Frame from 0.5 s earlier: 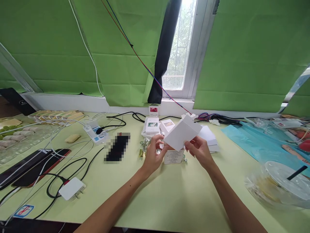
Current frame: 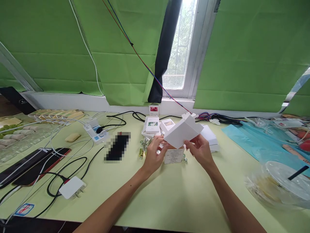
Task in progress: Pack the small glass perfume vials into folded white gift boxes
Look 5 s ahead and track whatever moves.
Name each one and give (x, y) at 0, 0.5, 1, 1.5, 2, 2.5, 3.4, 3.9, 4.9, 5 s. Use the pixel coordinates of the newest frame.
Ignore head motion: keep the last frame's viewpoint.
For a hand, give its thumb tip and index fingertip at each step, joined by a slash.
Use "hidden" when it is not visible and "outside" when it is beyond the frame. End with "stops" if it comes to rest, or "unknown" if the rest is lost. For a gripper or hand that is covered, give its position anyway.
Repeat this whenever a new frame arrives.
plain white cardboard insert: (183, 132) (184, 133) (182, 135) (181, 136) (180, 137) (179, 137) (179, 136) (173, 139) (171, 142) (171, 143)
left hand: (167, 144)/(169, 143) (166, 144)/(169, 142) (165, 144)/(166, 143) (164, 142)/(166, 142) (166, 143)/(166, 143) (166, 143)/(166, 143) (167, 144)/(167, 143) (162, 140)/(166, 139) (158, 138)/(166, 143) (158, 138)/(165, 145)
right hand: (184, 140)/(186, 134) (186, 140)/(186, 136) (186, 142)/(185, 137) (185, 142)/(183, 137) (184, 142)/(185, 133) (185, 141)/(184, 132) (185, 140)/(185, 127) (180, 144)/(180, 132) (176, 148)/(177, 138) (176, 148)/(177, 138)

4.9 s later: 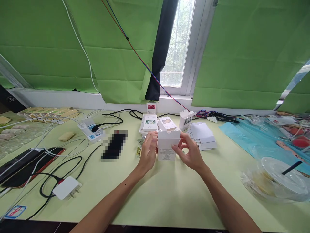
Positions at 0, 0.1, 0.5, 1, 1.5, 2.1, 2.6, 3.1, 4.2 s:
left hand: (156, 136)/(163, 141) (155, 136)/(162, 143) (157, 136)/(162, 143) (156, 135)/(162, 142) (159, 137)/(161, 145) (161, 139)/(161, 143) (161, 140)/(161, 143) (161, 140)/(163, 142) (159, 137)/(164, 142)
right hand: (174, 146)/(175, 136) (174, 146)/(175, 136) (173, 147)/(175, 138) (173, 146)/(174, 139) (175, 144)/(175, 139) (184, 139)/(176, 141) (182, 139)/(176, 138) (180, 140)/(175, 140) (176, 144)/(176, 154)

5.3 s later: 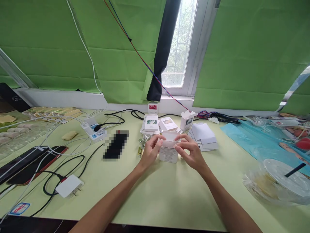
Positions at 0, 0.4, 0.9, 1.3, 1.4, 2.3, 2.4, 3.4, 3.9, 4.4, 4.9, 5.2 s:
right hand: (176, 146)/(175, 153) (176, 146)/(177, 154) (176, 146)/(180, 156) (175, 148)/(178, 155) (175, 149)/(177, 154) (173, 153)/(179, 154) stops

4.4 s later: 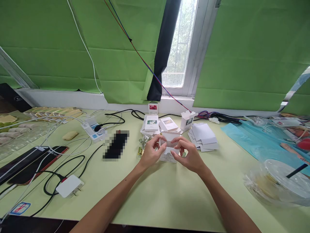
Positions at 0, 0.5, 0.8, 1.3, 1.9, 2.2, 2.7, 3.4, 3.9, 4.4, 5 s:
white gift box with printed text: (169, 151) (169, 152) (169, 152) (170, 151) (170, 150) (170, 151) (170, 153) (174, 153) (191, 131) (196, 129) (192, 132)
left hand: (166, 144)/(165, 143) (166, 144)/(165, 143) (165, 144)/(165, 143) (164, 140)/(164, 144) (162, 141)/(165, 145) (161, 143)/(165, 147) (159, 145)/(165, 144) (154, 136)/(160, 140) (154, 136)/(158, 140) (156, 137)/(161, 142) (157, 138)/(162, 143)
right hand: (173, 152)/(179, 153) (173, 152)/(179, 153) (173, 151)/(177, 152) (180, 141)/(178, 146) (182, 138)/(182, 134) (178, 142)/(177, 144) (176, 144)/(177, 151) (185, 139)/(185, 144) (210, 128)/(207, 130) (211, 129)/(206, 130) (200, 129)/(197, 132)

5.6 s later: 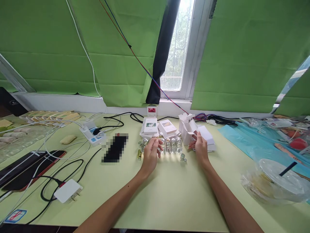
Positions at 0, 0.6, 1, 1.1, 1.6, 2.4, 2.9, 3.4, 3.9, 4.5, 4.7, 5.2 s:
left hand: (158, 140)/(162, 146) (160, 141)/(163, 147) (160, 141)/(164, 147) (160, 141)/(164, 147) (163, 143)/(166, 149) (179, 171)/(177, 177) (179, 173)/(174, 180) stops
right hand: (198, 131)/(191, 133) (192, 133)/(187, 134) (192, 134)/(188, 132) (192, 134)/(188, 132) (195, 134)/(192, 133) (197, 139)/(196, 137) (162, 132)/(159, 130) (156, 135)/(152, 131) (155, 132)/(154, 132) (157, 128)/(159, 126) (159, 127)/(159, 124) (160, 124)/(160, 124)

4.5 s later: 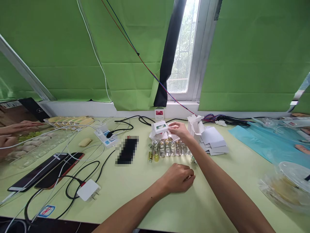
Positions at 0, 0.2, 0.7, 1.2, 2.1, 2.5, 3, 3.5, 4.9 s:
white gift box with green picture: (161, 127) (161, 127) (163, 127) (163, 128) (162, 129) (163, 127) (170, 121) (182, 143) (189, 156)
left hand: (191, 177)/(188, 183) (191, 177)/(188, 183) (191, 176)/(187, 183) (191, 176)/(188, 183) (191, 176)/(188, 183) (191, 176)/(188, 183) (188, 164)/(190, 167) (181, 164)/(185, 166) (184, 163)/(187, 162)
right hand: (166, 129)/(168, 127) (168, 128)/(168, 126) (170, 126)/(169, 126) (171, 128)/(169, 128) (171, 130)/(169, 132) (171, 125)/(168, 126) (182, 116)/(179, 116) (195, 134)/(191, 137) (188, 147)/(189, 156)

